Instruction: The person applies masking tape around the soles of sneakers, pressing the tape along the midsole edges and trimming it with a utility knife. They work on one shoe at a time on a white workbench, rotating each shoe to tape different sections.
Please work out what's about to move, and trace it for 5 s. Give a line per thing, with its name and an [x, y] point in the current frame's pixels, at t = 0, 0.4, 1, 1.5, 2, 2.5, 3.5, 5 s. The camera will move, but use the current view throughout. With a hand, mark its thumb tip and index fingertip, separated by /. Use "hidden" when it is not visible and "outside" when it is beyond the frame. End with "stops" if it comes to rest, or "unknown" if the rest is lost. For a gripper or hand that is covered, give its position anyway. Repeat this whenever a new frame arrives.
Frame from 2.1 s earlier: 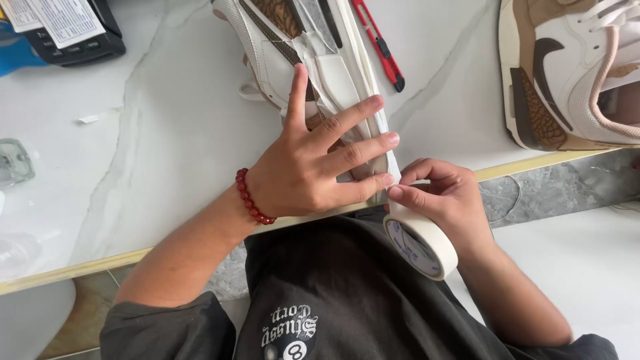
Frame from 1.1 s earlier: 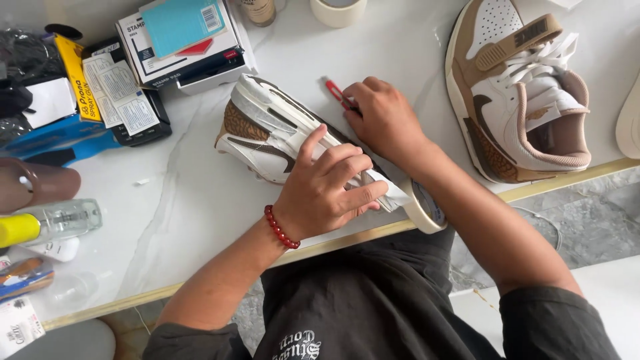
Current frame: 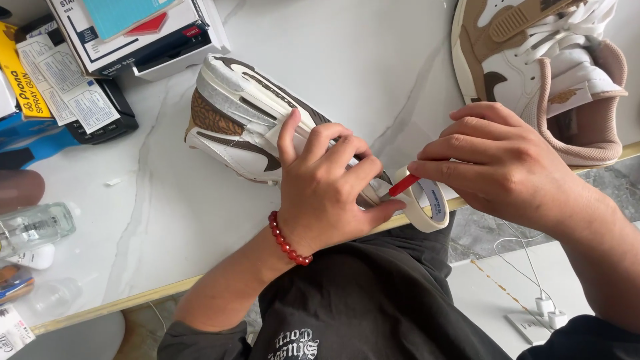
white and tan sneaker with taped sole: [285, 135] [288, 132] [298, 138] [292, 147] [295, 152] [299, 153] [287, 145] [304, 150]
narrow masking tape roll: [424, 200] [424, 200] [427, 205] [437, 219] [416, 72] [404, 63] [395, 77] [395, 77]
red utility knife: [408, 181] [422, 160] [457, 191] [451, 219] [435, 63] [406, 65] [415, 243] [313, 105]
left hand: [408, 206]/[372, 173] [403, 202]/[371, 177] [386, 194]/[383, 168] [377, 195]/[380, 195] [372, 212]/[384, 211] [374, 209]/[396, 215] [361, 213]/[351, 159] [320, 173]/[257, 99]
right hand: [436, 187]/[414, 169] [442, 176]/[424, 155] [409, 208]/[413, 184] [418, 221]/[430, 227] [421, 39]/[429, 32] [387, 46]/[407, 7] [383, 203]/[385, 198] [326, 121]/[336, 124]

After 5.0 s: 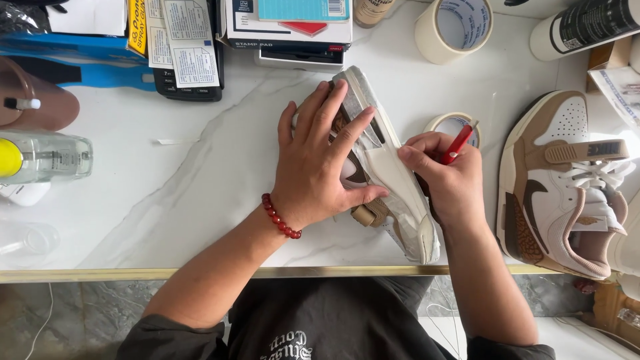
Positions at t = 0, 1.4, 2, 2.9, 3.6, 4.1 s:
white and tan sneaker with taped sole: [378, 170] [375, 174] [384, 181] [429, 347] outside [416, 229]
red utility knife: [458, 144] [417, 92] [438, 104] [535, 335] [600, 261] [615, 267]
left hand: [391, 197]/[371, 110] [383, 205]/[352, 95] [377, 178]/[339, 83] outside/[422, 274] outside [333, 256]/[258, 219]
right hand: [403, 152]/[409, 158] [378, 110]/[389, 119] [392, 110]/[392, 117] [428, 342]/[470, 250] [572, 247]/[571, 204] [553, 246]/outside

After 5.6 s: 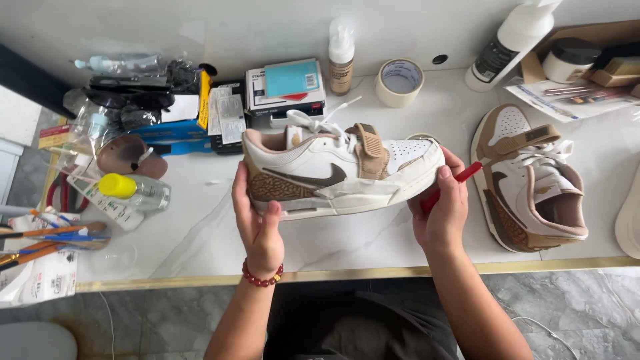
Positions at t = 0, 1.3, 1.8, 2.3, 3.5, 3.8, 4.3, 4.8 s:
white and tan sneaker with taped sole: [338, 172] [336, 182] [336, 187] [300, 182] [325, 183] [332, 193] [344, 196] [329, 173]
red utility knife: [460, 177] [437, 184] [446, 189] [425, 208] [407, 209] [403, 217] [415, 227] [406, 181]
left hand: [275, 205]/[245, 166] [275, 202]/[250, 169] [269, 217]/[241, 177] [285, 198]/[222, 170] [320, 211]/[268, 162] [326, 225]/[276, 177] [287, 217]/[289, 167] [267, 176]/[276, 137]
right hand: [443, 169]/[434, 149] [425, 177]/[427, 157] [418, 195]/[437, 158] [388, 215]/[406, 177] [346, 221]/[375, 177] [349, 233]/[386, 177] [360, 238]/[397, 184] [354, 195]/[375, 152]

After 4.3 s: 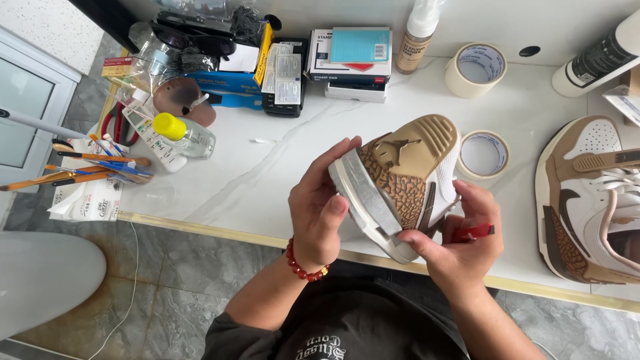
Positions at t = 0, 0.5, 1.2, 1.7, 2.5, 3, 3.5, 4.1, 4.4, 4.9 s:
white and tan sneaker with taped sole: [400, 185] [385, 156] [381, 156] [423, 149] [418, 201] [393, 204] [383, 215] [379, 220] [370, 213] [358, 201]
red utility knife: [472, 233] [470, 181] [471, 173] [483, 171] [487, 270] [465, 298] [468, 324] [455, 324] [463, 305] [451, 297]
left hand: [340, 198]/[345, 143] [320, 149]/[331, 108] [316, 139]/[348, 122] [375, 187]/[380, 158] [398, 287]/[407, 211] [388, 278]/[373, 217] [390, 298]/[376, 242] [393, 300]/[373, 251] [376, 294]/[362, 237] [355, 279]/[343, 220]
right hand: [406, 232]/[459, 182] [406, 185]/[439, 143] [408, 182]/[437, 141] [440, 166]/[443, 136] [458, 273]/[461, 188] [408, 288]/[432, 210] [392, 285]/[423, 272] [386, 288]/[412, 271] [387, 276]/[417, 250] [383, 267]/[406, 244]

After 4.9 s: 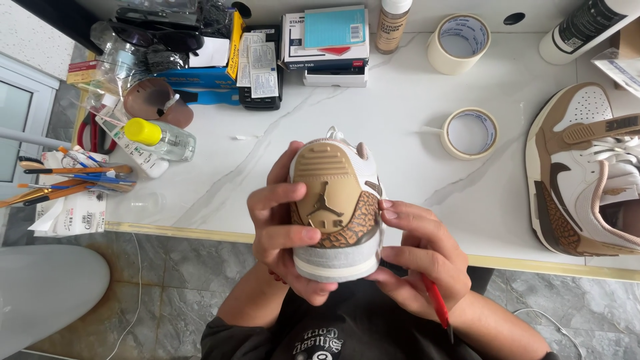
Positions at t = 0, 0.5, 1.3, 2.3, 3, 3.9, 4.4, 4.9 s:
white and tan sneaker with taped sole: [336, 208] [355, 166] [375, 149] [358, 142] [412, 166] [583, 318] [633, 206] [636, 207]
red utility knife: [437, 302] [413, 268] [410, 250] [459, 210] [556, 297] outside outside outside
left hand: [336, 292]/[318, 232] [274, 194]/[300, 135] [310, 185]/[320, 133] [285, 132]/[309, 107] [359, 132]/[401, 107] outside unknown
right hand: [367, 274]/[388, 249] [365, 239]/[377, 211] [363, 212]/[385, 193] [403, 218]/[451, 165] [496, 290]/[542, 238] outside outside outside

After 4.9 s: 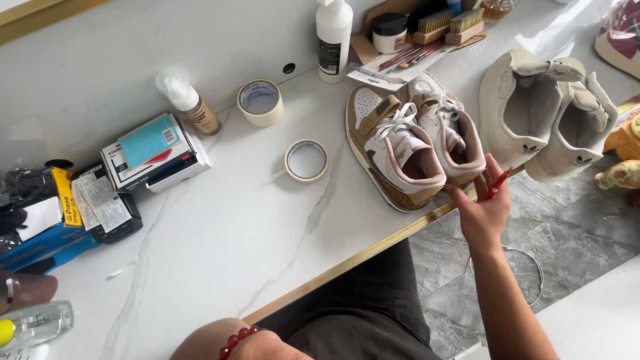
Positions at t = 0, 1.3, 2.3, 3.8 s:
white and tan sneaker: [394, 150] [258, 227] [291, 259] [261, 304]
narrow masking tape roll: [306, 161] [306, 161] [298, 175] [299, 178]
red utility knife: [497, 184] [339, 180] [297, 160] [297, 160]
right hand: [448, 186]/[485, 153] [340, 189]/[343, 168] [291, 167]/[281, 157] [290, 164]/[290, 157]

